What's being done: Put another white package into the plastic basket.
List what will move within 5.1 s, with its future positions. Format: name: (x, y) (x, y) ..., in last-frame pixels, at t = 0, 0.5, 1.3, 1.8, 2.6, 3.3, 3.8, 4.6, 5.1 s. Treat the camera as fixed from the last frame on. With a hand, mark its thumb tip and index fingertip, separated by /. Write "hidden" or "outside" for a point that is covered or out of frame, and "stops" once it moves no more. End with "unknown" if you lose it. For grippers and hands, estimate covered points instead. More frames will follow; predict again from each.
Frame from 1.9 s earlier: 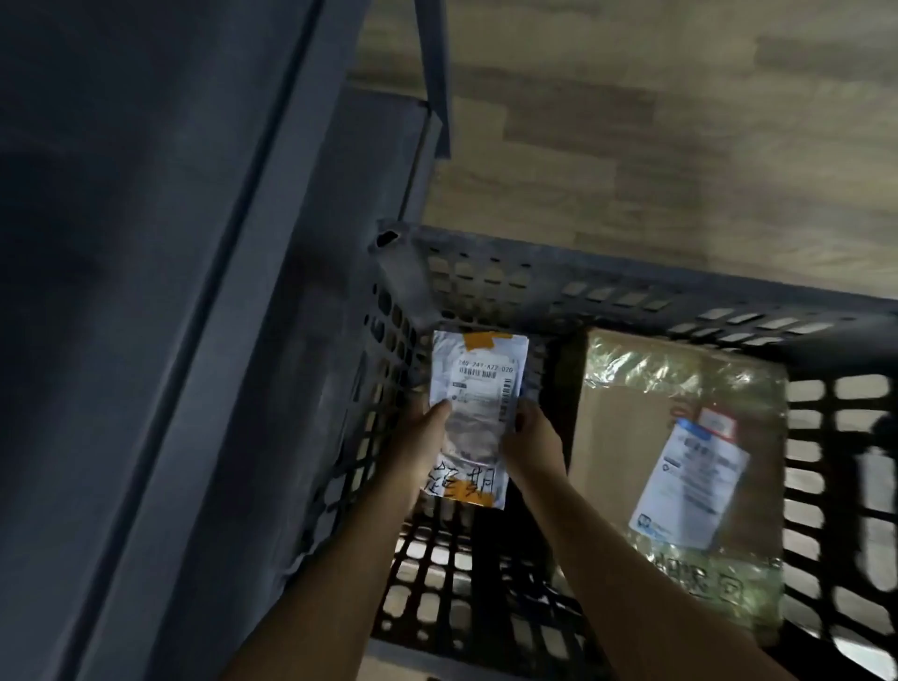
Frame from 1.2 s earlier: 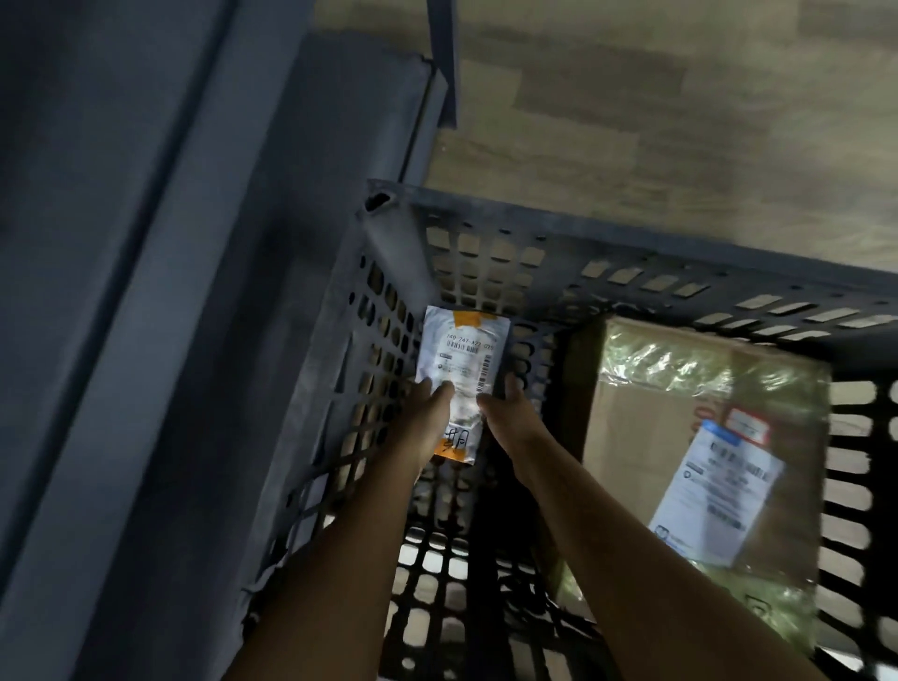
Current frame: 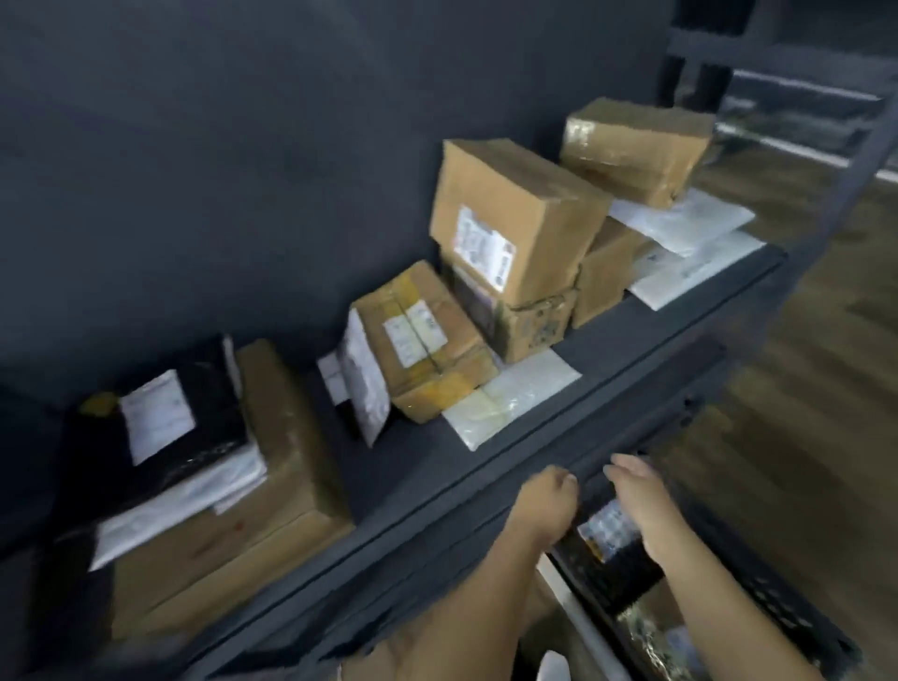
white mailer with orange stripe: (363, 376) (363, 376) (355, 374) (354, 357) (375, 326) (563, 355) (658, 356) (756, 427) (687, 531)
left hand: (566, 475)/(563, 503) (351, 422)/(370, 425) (338, 401)/(339, 393) (327, 399)/(330, 402) (324, 371)/(338, 362) (485, 374)/(492, 370) (571, 379)/(591, 383) (671, 432)/(697, 437) (644, 503)/(652, 505)
right hand: (607, 469)/(607, 457) (392, 415)/(399, 395) (368, 394)/(376, 381) (374, 372)/(366, 356) (382, 343)/(377, 328) (567, 383)/(562, 369) (683, 399)/(684, 382) (795, 481)/(807, 459) (713, 575)/(718, 561)

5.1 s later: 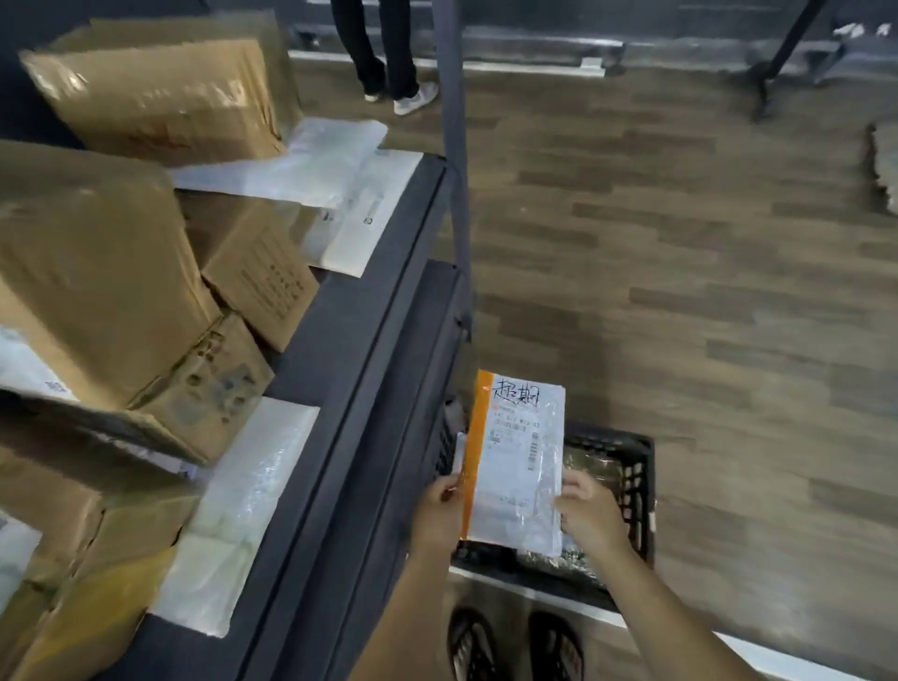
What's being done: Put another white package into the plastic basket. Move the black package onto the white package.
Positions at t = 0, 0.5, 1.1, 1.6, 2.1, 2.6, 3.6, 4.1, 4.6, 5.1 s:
white mailer with orange stripe: (514, 462) (493, 491) (483, 468) (478, 471) (476, 479) (476, 479) hidden hidden hidden hidden
left hand: (462, 491)/(471, 483) (463, 486)/(466, 485) (457, 469)/(453, 477) (462, 480)/(453, 484) (448, 467)/(451, 473) (278, 543)/(332, 529) outside outside outside outside
right hand: (553, 509)/(549, 486) (521, 511)/(516, 491) (484, 499)/(490, 476) (486, 498)/(488, 482) (484, 473)/(489, 455) (342, 517)/(338, 493) outside outside outside/(26, 661) outside

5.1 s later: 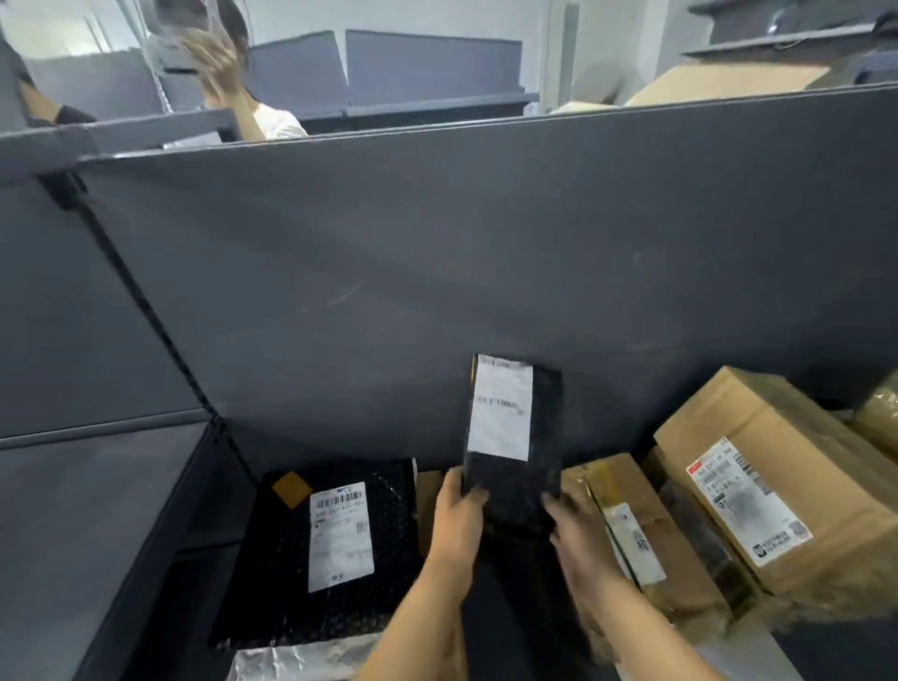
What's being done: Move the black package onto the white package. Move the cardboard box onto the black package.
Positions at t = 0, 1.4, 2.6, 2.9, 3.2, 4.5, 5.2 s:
small black package with white label: (514, 442) (444, 426) (311, 525) (320, 526) (312, 532) stops
cardboard box with yellow tape: (643, 545) (643, 545) (643, 545) (643, 545) (643, 545) (614, 560) (598, 496)
left hand: (484, 495)/(492, 475) (400, 484)/(403, 457) (250, 589)/(245, 549) (298, 533)/(263, 500) (447, 500)/(430, 466) (561, 544)/(560, 532) (532, 525)/(528, 467)
right hand: (540, 497)/(534, 487) (491, 456)/(496, 424) (348, 546)/(358, 509) (415, 514)/(430, 482) (571, 502)/(586, 479) (663, 549)/(680, 554) (697, 514)/(682, 507)

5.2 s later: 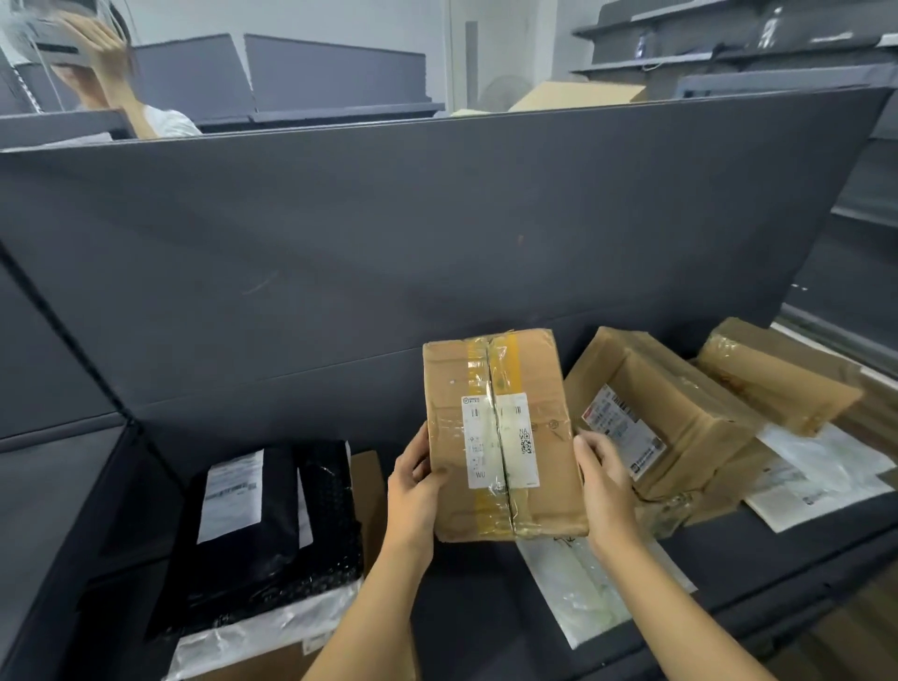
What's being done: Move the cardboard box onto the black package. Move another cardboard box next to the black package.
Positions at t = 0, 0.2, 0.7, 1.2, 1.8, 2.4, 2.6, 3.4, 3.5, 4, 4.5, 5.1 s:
cardboard box with yellow tape: (502, 435) (497, 435) (486, 425) (502, 420) (476, 410) (490, 422) (478, 414) (193, 477) (155, 490) (144, 508) (228, 465) (228, 465)
left hand: (450, 468)/(442, 418) (445, 466)/(430, 417) (488, 469)/(465, 400) (462, 481)/(444, 407) (446, 474)/(413, 409) (429, 454)/(425, 410) (416, 472)/(412, 418) (172, 506)/(171, 460) (143, 515)/(146, 473) (159, 534)/(158, 497) (141, 504)/(120, 471) (427, 410)/(415, 365)
right hand: (576, 436)/(564, 432) (570, 435)/(559, 436) (560, 441)/(536, 437) (578, 439)/(562, 417) (553, 432)/(536, 397) (563, 408)/(549, 381) (562, 419)/(549, 393) (317, 439)/(317, 421) (291, 449)/(289, 430) (289, 470)/(290, 446) (322, 442)/(326, 420) (494, 417)/(494, 390)

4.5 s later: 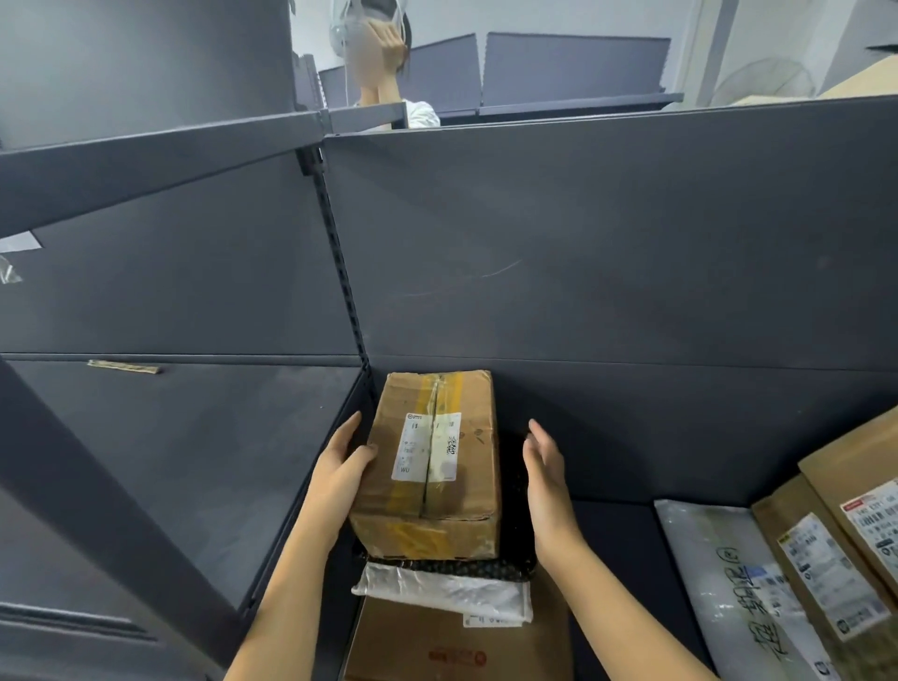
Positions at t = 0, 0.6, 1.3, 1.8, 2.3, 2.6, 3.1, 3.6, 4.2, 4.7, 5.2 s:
plain cardboard box with red-marked label: (859, 498) (859, 498) outside outside outside outside (887, 398) (772, 449) (773, 406) (774, 467) (667, 547)
left hand: (374, 440)/(361, 406) (651, 438)/(644, 385) (896, 498)/(888, 445) (849, 451)/(848, 415) (856, 412)/(882, 400) (841, 348)/(844, 313) (723, 372)/(707, 330) (615, 353)/(663, 381) (783, 491)/(694, 423) (724, 528)/(686, 486) (631, 575)/(614, 572)
right hand: (526, 436)/(528, 413) (732, 470)/(734, 438) outside outside outside outside outside outside/(868, 396) outside/(793, 419) (837, 455)/(771, 455) (716, 535)/(705, 520)

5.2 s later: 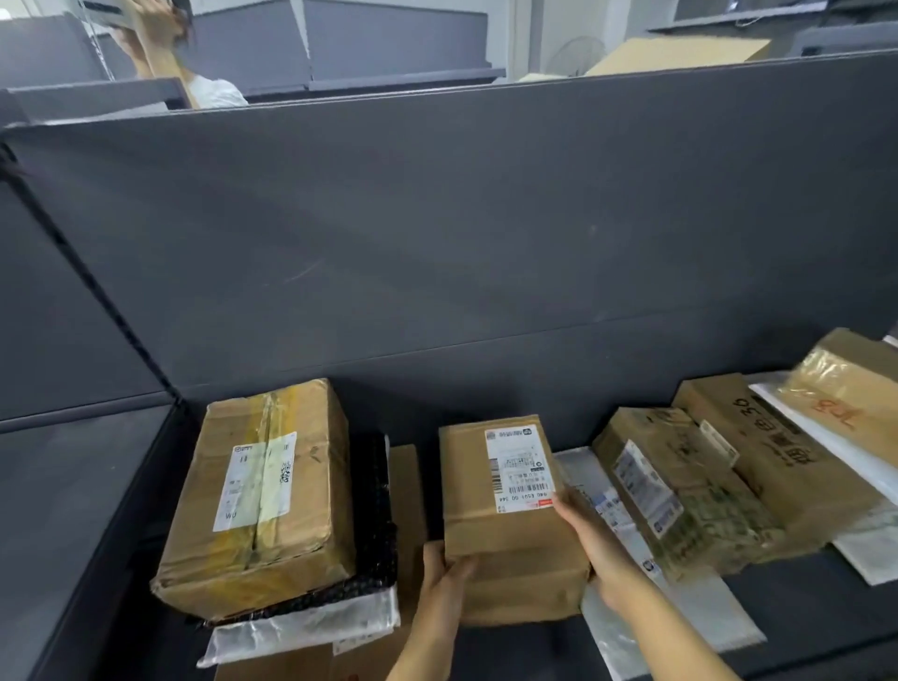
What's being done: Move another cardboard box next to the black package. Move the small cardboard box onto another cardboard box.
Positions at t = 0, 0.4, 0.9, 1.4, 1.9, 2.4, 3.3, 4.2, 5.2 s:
plain cardboard box with red-marked label: (511, 515) (493, 521) (491, 522) (478, 514) (479, 509) (470, 509) (476, 513) stops
small cardboard box with green-printed tape: (683, 491) (683, 491) (683, 491) (683, 491) (683, 491) (683, 491) (690, 466) hidden hidden
left hand: (484, 550)/(471, 551) (465, 564)/(454, 533) (490, 584)/(471, 524) (514, 583)/(490, 540) (520, 576)/(488, 554) (577, 535)/(544, 479) (724, 519)/(665, 494) unknown
right hand: (549, 491)/(541, 479) (527, 498)/(521, 478) (522, 516)/(519, 484) (515, 524)/(518, 483) (524, 551)/(525, 505) (636, 553)/(684, 524) (723, 513)/(750, 520) unknown

